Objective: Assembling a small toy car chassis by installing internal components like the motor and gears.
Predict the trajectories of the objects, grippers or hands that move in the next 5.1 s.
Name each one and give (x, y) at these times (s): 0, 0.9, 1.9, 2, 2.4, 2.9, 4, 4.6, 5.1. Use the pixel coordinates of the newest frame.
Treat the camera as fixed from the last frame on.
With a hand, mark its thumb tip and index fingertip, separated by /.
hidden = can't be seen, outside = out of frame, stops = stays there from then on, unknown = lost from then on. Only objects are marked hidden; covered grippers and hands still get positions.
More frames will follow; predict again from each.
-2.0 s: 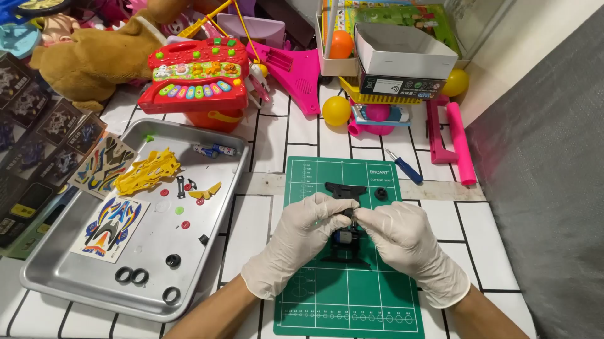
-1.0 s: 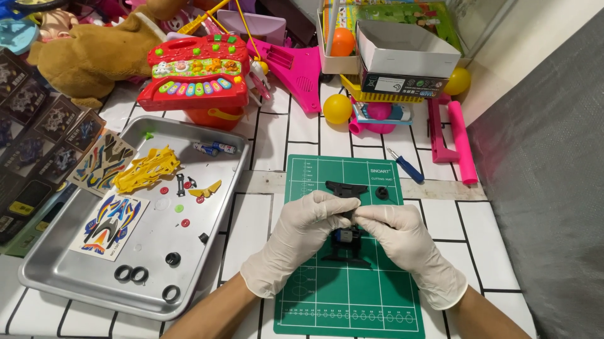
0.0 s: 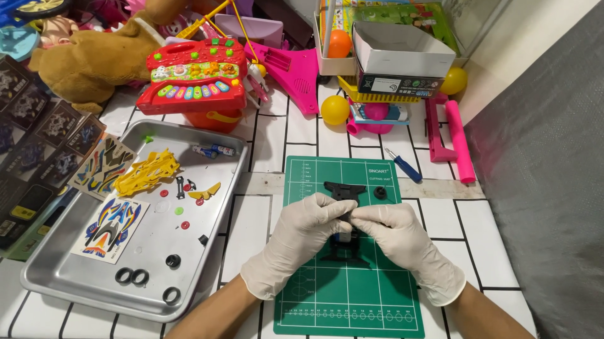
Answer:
black rubber tire: (140, 278) (140, 278) (140, 278) (139, 277) (138, 275) (148, 228) (344, 214) (343, 219) (344, 221)
left hand: (353, 225)/(356, 204) (356, 219)/(358, 199) (274, 221)/(274, 207) (235, 221)/(238, 213) (146, 294)/(151, 269) (152, 239)/(159, 220) (347, 221)/(346, 197) (351, 233)/(348, 206) (347, 226)/(346, 204)
right hand: (356, 220)/(346, 212) (358, 214)/(349, 215) (357, 218)/(356, 209) (358, 219)/(357, 210) (355, 221)/(355, 213) (358, 216)/(357, 206) (356, 216)/(347, 213) (354, 220)/(345, 218) (354, 221)/(344, 219)

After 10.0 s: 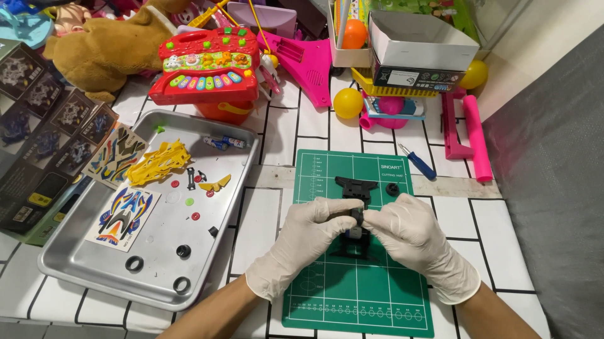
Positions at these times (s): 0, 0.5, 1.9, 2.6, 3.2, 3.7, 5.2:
right hand: (366, 216)/(353, 213) (366, 222)/(358, 223) (366, 218)/(359, 218) (367, 222)/(359, 222) (365, 224)/(355, 226) stops

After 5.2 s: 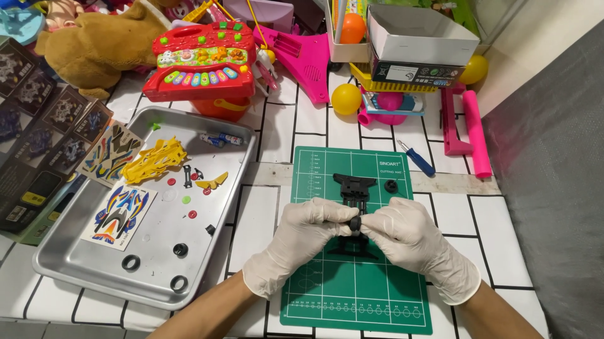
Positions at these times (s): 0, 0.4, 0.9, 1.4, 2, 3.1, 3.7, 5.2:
black wheel hub with metal axle: (356, 223) (356, 223) (355, 225) (356, 225) (355, 225) (360, 212) (352, 216) (376, 202)
black rubber tire: (355, 223) (355, 223) (355, 225) (355, 225) (354, 225) (359, 212) (351, 216) (376, 202)
left hand: (358, 230)/(356, 209) (360, 230)/(359, 212) (356, 229)/(356, 213) (355, 230)/(355, 215) (359, 233)/(358, 216) (362, 224)/(364, 196) (357, 223)/(353, 206) (340, 196)/(344, 180)
right hand: (363, 221)/(354, 225) (362, 222)/(353, 226) (363, 224)/(353, 227) (362, 223)/(353, 228) (361, 223)/(352, 230) (363, 215)/(357, 215) (359, 220)/(353, 220) (382, 201)/(384, 192)

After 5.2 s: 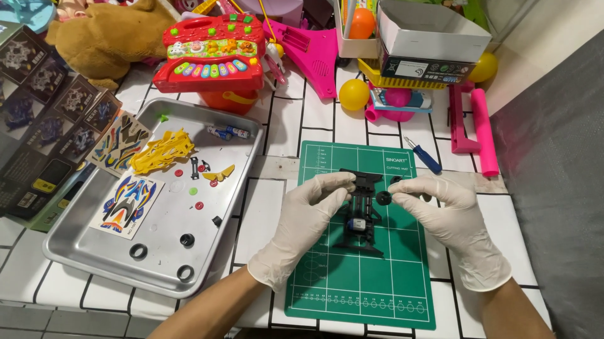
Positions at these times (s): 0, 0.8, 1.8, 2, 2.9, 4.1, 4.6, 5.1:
black wheel hub with metal axle: (383, 198) (406, 194) (407, 193) (407, 193) (407, 193) (410, 193) (408, 200) hidden
black rubber tire: (383, 198) (406, 194) (407, 193) (407, 193) (407, 193) (410, 193) (408, 200) hidden
left hand: (348, 191)/(353, 175) (345, 189)/(351, 175) (348, 200)/(353, 180) (337, 211)/(340, 195) (193, 196)/(195, 195) (252, 208)/(257, 192) (370, 226)/(378, 226) (360, 223)/(372, 231)
right hand: (390, 197)/(392, 188) (406, 187)/(408, 184) (419, 172)/(425, 165) (416, 175)/(421, 170) (420, 184)/(424, 167) (414, 189)/(411, 184) (405, 206)/(395, 193) (400, 239)/(391, 234)

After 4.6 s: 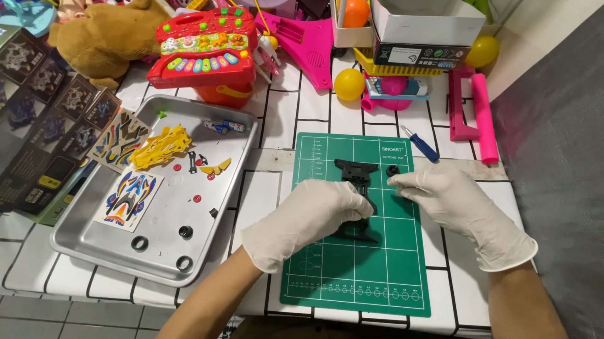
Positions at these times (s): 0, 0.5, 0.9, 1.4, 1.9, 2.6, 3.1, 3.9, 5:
black toy car chassis: (356, 201) (356, 201) (356, 201) (356, 201) (354, 202) (346, 181) (343, 175) stops
left hand: (360, 216)/(368, 216) (353, 215)/(365, 222) (360, 210)/(366, 217) (354, 215)/(370, 219) (359, 222)/(339, 164) (367, 208)/(352, 179) (363, 203)/(351, 171) stops
right hand: (398, 197)/(389, 184) (394, 230)/(386, 225) (390, 230)/(385, 226) (381, 229)/(379, 222) (378, 224)/(375, 223) (376, 206)/(371, 206) (373, 200)/(364, 199) (372, 200)/(364, 200) (371, 196)/(359, 196)

